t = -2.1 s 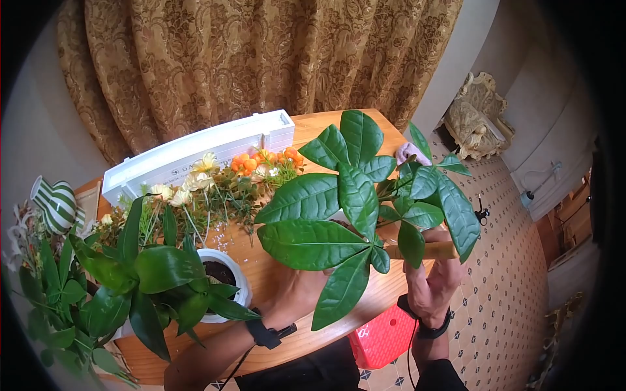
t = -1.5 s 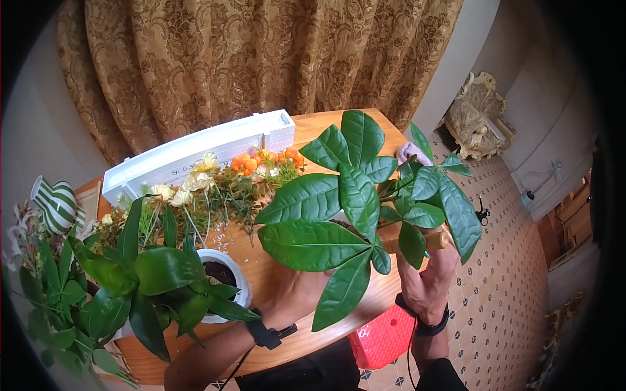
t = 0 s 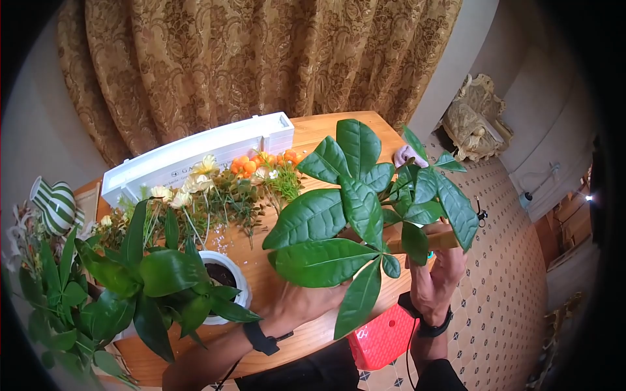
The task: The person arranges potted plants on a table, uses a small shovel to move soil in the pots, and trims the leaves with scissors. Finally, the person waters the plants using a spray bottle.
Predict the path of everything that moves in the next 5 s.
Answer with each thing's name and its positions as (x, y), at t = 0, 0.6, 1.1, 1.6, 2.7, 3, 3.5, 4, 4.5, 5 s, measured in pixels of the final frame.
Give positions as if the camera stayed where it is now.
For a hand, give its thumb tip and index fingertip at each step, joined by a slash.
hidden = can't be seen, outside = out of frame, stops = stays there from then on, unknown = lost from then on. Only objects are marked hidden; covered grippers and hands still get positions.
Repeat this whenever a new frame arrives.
money tree in white pot: (362, 221) (361, 232) (362, 238) stops
small shovel with wooden handle: (395, 246) (393, 250) (369, 251) hidden (361, 256) (362, 256) (362, 257) (362, 257) (359, 259) (359, 262)
left hand: (355, 281)/(352, 252) (355, 274)/(317, 212) (357, 273)/(319, 214) stops
right hand: (409, 248)/(419, 234) (402, 257)/(417, 235) (394, 256)/(421, 224) (392, 258)/(409, 241) (401, 264)/(412, 255) (405, 264)/(416, 254) (405, 261)/(421, 253) (384, 260)/(402, 250) (386, 265)/(403, 246) (390, 266)/(404, 247)

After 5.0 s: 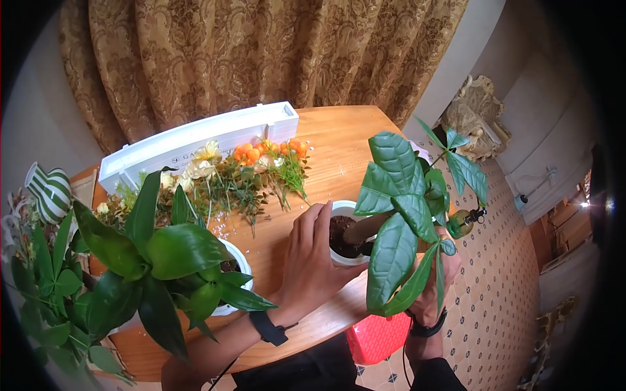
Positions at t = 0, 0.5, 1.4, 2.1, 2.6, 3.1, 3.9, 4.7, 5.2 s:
small shovel with wooden handle: (369, 249) (368, 251) (368, 249) (369, 249) (369, 251) (368, 253) (401, 253) (399, 255) (397, 257)
right hand: (401, 253)/(413, 235) (408, 252)/(421, 233) (416, 250)/(426, 243) (412, 249)/(425, 242) (415, 251)/(427, 244) (421, 254)/(431, 246) (421, 263)/(436, 245) (415, 267)/(435, 245) (408, 274)/(431, 249)

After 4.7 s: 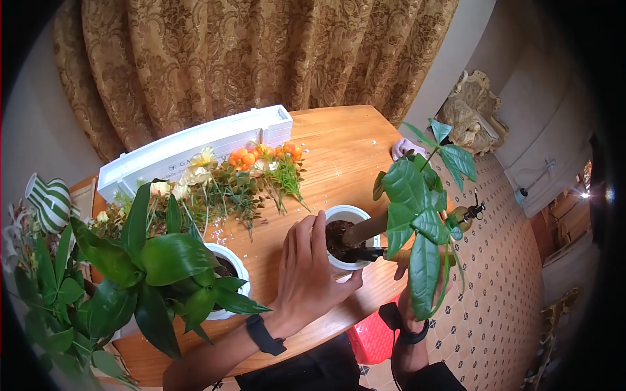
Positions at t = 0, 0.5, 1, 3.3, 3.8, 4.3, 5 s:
right hand: (412, 267)/(432, 243) (405, 274)/(428, 248) (406, 273)/(429, 246) (405, 265)/(426, 243) (414, 263)/(430, 242) (399, 272)/(428, 240) (394, 273)/(427, 243)

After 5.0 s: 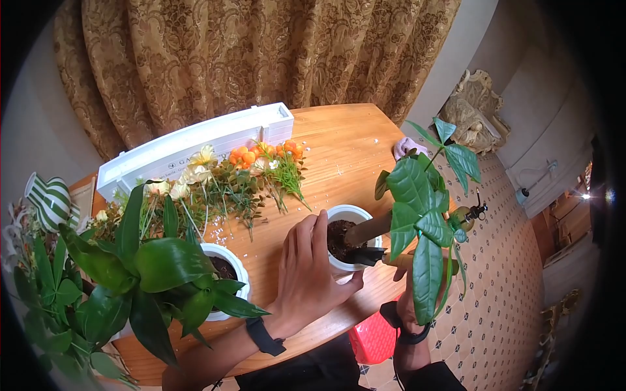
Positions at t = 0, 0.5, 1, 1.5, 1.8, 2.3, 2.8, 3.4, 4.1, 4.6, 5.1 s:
left hand: (355, 272)/(322, 213) (357, 273)/(323, 213) (357, 271)/(321, 213) (364, 272)/(322, 206) (360, 274)/(338, 208) (362, 270)/(332, 213) (361, 275)/(335, 209) (364, 275)/(331, 214) (362, 275)/(334, 210) stops
right hand: (396, 274)/(430, 245) (390, 276)/(427, 247) (416, 274)/(430, 252) (444, 281)/(428, 254) (428, 288)/(438, 257) (420, 272)/(431, 259) (410, 272)/(421, 256) (411, 265)/(427, 244) (418, 269)/(436, 246) (409, 268)/(428, 244) (416, 271)/(428, 251)

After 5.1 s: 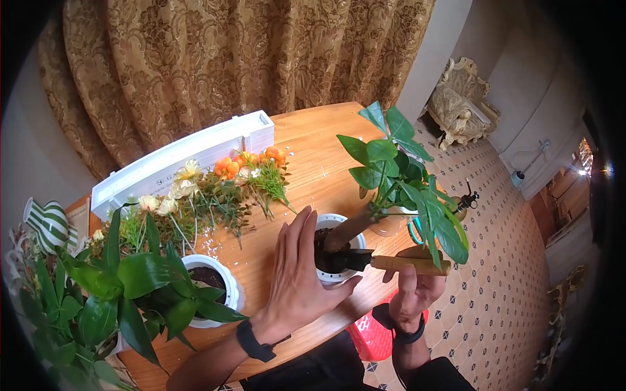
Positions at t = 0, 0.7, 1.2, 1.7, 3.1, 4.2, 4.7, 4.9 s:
right hand: (400, 268)/(411, 247) (406, 267)/(411, 253) (394, 267)/(409, 258) (387, 268)/(400, 259) (400, 266)/(416, 253) (393, 263)/(416, 251) (398, 260)/(404, 252) (402, 259)/(409, 251)

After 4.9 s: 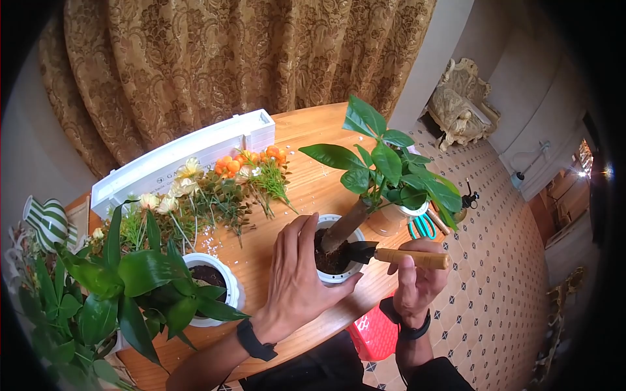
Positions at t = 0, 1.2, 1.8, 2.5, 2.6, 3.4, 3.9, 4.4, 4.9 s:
right hand: (403, 258)/(409, 250) (390, 262)/(410, 249) (388, 267)/(410, 251) (389, 267)/(410, 253) (391, 266)/(413, 252) (408, 259)/(411, 253) (398, 257)/(402, 253) (398, 261)/(403, 254) (396, 262)/(402, 256)

